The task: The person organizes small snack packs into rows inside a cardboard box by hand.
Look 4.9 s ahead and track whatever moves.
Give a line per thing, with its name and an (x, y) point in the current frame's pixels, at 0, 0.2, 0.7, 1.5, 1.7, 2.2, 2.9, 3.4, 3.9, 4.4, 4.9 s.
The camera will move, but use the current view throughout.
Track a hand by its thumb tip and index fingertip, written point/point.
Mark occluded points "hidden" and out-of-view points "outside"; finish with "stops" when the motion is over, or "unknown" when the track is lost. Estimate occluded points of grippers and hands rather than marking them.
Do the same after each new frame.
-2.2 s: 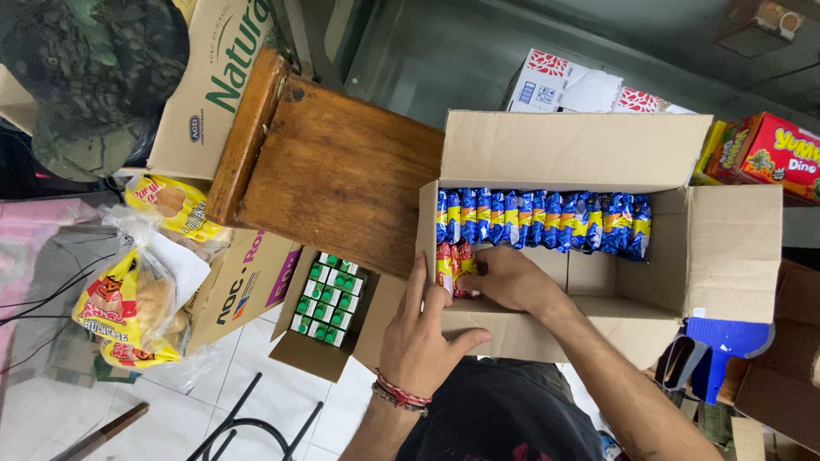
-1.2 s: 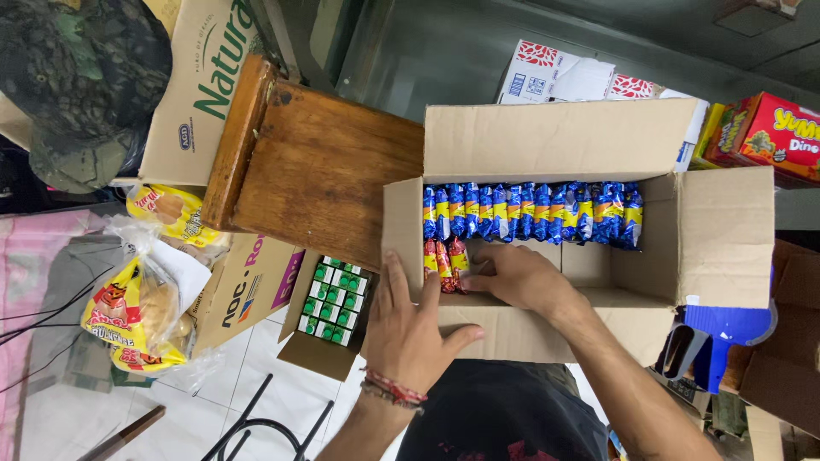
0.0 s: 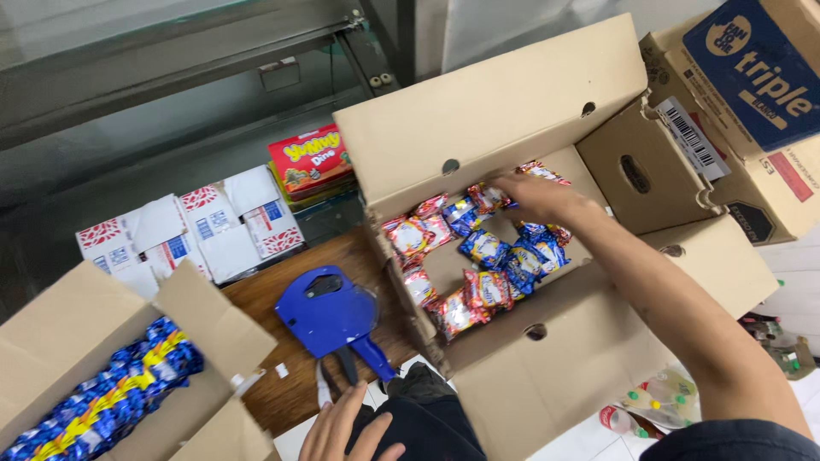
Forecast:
bunch of red snack packs: (488, 196) (483, 206) (568, 216) (564, 219) (559, 180) (534, 183) (534, 216) (238, 376) outside (122, 460) outside
left hand: (400, 437)/(390, 414) (418, 428)/(409, 410) (429, 414)/(425, 397) (418, 420)/(416, 399) (415, 424)/(414, 402) (408, 429)/(407, 409) (398, 407)/(391, 386) (273, 411)/(192, 350) outside outside outside
right hand: (501, 216)/(487, 183) (485, 224)/(471, 188) (565, 230)/(573, 209) (566, 229)/(555, 214) (561, 183)/(554, 180) (532, 181)/(528, 184) (531, 220)/(524, 191) (243, 397)/(241, 336) outside/(122, 444) outside/(170, 439) outside/(188, 439)

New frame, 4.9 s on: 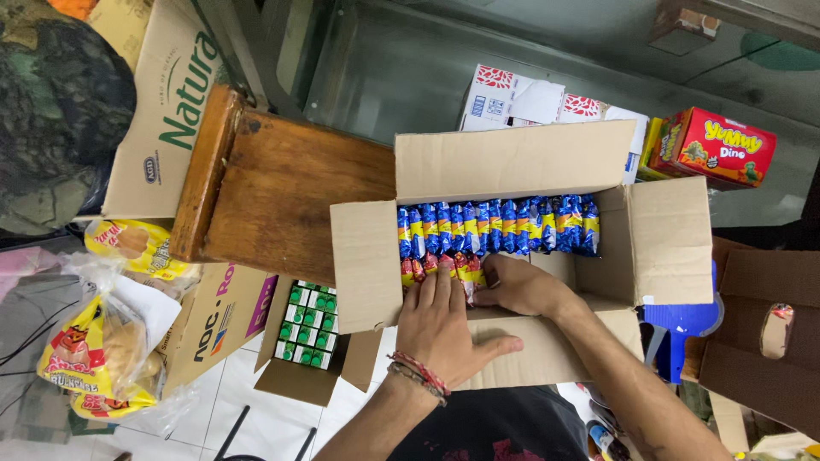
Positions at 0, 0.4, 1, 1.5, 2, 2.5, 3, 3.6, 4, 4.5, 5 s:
bunch of red snack packs: hidden hidden hidden (717, 368) (719, 374) (793, 386) outside (550, 252) (504, 259) (496, 259) (498, 270)
left hand: (525, 349)/(460, 275) (526, 340)/(466, 283) (655, 406)/(634, 363) (760, 434)/(742, 406) (762, 445)/(744, 418) (758, 446)/(741, 419) outside (547, 331)/(509, 298) (525, 331)/(474, 279) (527, 336)/(478, 279) (542, 336)/(502, 281)
right hand: (475, 298)/(485, 289) (477, 290)/(484, 290) (787, 378)/(744, 338) (780, 410)/(765, 355) (767, 402)/(741, 364) outside/(811, 372) outside (568, 270)/(575, 213) (502, 287)/(518, 245) (489, 280)/(519, 255) (512, 271)/(514, 274)

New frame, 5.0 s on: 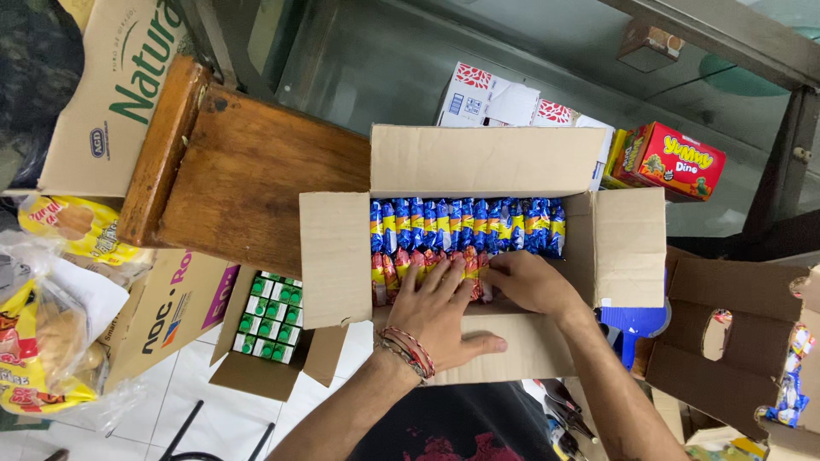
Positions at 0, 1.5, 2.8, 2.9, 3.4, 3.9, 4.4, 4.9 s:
bunch of red snack packs: hidden (687, 369) (768, 357) (801, 372) (666, 311) (510, 259) (507, 270) (510, 264)
left hand: (509, 339)/(472, 283) outside/(762, 430) (731, 446)/(744, 424) (736, 444)/(737, 425) (593, 371)/(556, 370) (557, 330)/(496, 280) (551, 340)/(504, 283) (556, 329)/(510, 285)
right hand: (482, 273)/(484, 276) (680, 386)/(666, 339) (744, 361)/(724, 348) (782, 373)/(752, 352) (651, 323)/(634, 297) (495, 283)/(517, 264) (502, 274)/(502, 269) (522, 273)/(502, 275)

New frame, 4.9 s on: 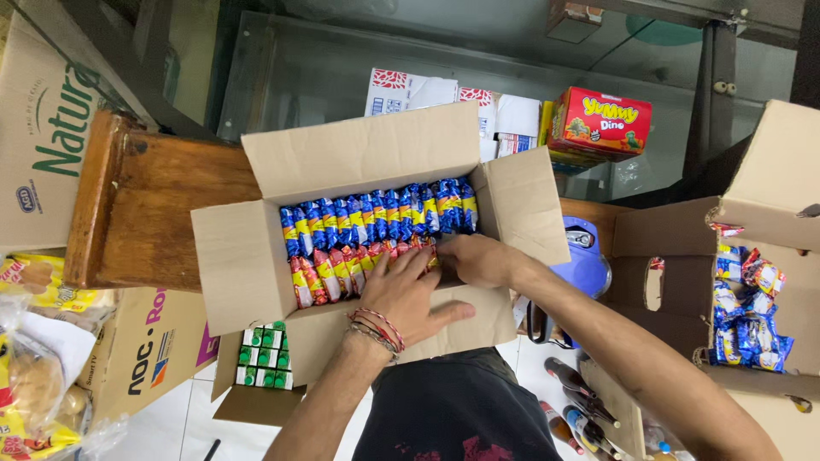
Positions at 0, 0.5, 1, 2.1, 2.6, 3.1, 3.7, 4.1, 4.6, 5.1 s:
bunch of red snack packs: (716, 246) (716, 246) (633, 239) (642, 239) (650, 243) (703, 268) (483, 247) (458, 243) (459, 248) (453, 248)
left hand: (473, 309)/(438, 275) (463, 301)/(432, 271) (523, 334)/(506, 295) (540, 358)/(536, 334) (543, 358)/(540, 333) (626, 349)/(619, 301) (499, 309)/(462, 285) (482, 321)/(441, 267) (470, 318)/(437, 266) (460, 316)/(445, 266)
right hand: (449, 261)/(435, 267) (759, 263)/(721, 242) (643, 269)/(652, 239) (641, 235)/(630, 236) (653, 245)/(658, 232) (717, 271)/(693, 273) (476, 257)/(487, 222) (442, 255)/(477, 222) (461, 255)/(474, 232) (494, 271)/(474, 266)

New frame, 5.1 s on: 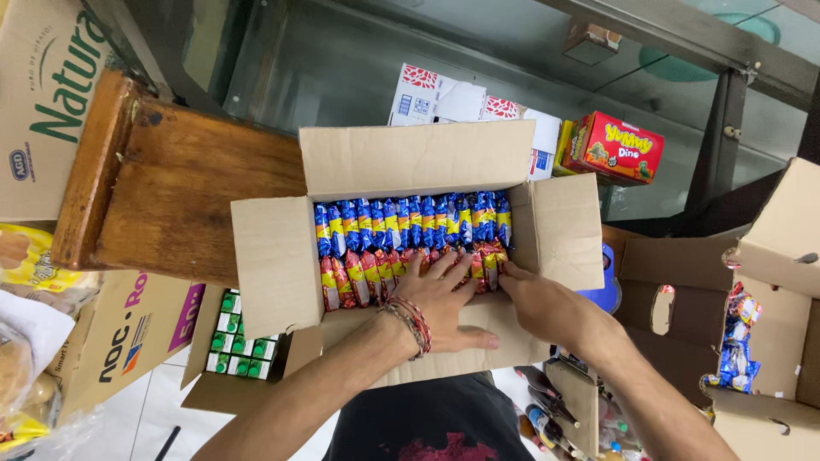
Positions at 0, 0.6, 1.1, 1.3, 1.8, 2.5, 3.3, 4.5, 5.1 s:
red snack pack: (733, 270) (733, 270) (733, 270) (733, 270) (733, 270) (733, 270) (733, 270) (733, 270) (695, 280)
left hand: (503, 340)/(475, 283) (473, 331)/(435, 283) (443, 344)/(410, 301) (444, 345)/(410, 301) (444, 345)/(411, 302) (446, 343)/(413, 301) (528, 333)/(502, 271) (493, 324)/(467, 274) (486, 324)/(466, 271)
right hand: (524, 293)/(499, 284) (539, 282)/(512, 287) (502, 264)/(502, 262) (510, 264)/(503, 266) (504, 269)/(509, 259) (481, 273)/(509, 250) (508, 277)/(506, 270) (726, 315)/(727, 292) (675, 277)/(682, 264)

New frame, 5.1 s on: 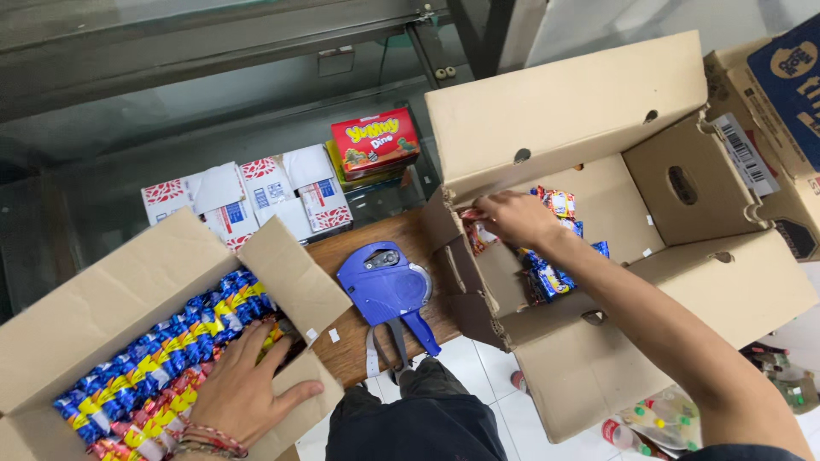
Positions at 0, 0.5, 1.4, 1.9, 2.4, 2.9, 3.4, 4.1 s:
red snack pack: (475, 219) (426, 260) (311, 311) (312, 315) (282, 335) (284, 331) (286, 328) hidden
left hand: (318, 383)/(289, 340) (341, 382)/(299, 338) (343, 377)/(307, 334) (287, 403)/(269, 364) (225, 451)/(229, 400) (205, 418)/(188, 386) (316, 442)/(303, 411) (396, 422)/(396, 396)
right hand: (474, 221)/(477, 204) (435, 284)/(433, 235) (321, 305)/(318, 302) (321, 306)/(322, 304) (288, 357)/(268, 328) (273, 372)/(235, 326) (519, 271)/(507, 264) (551, 217)/(539, 194)

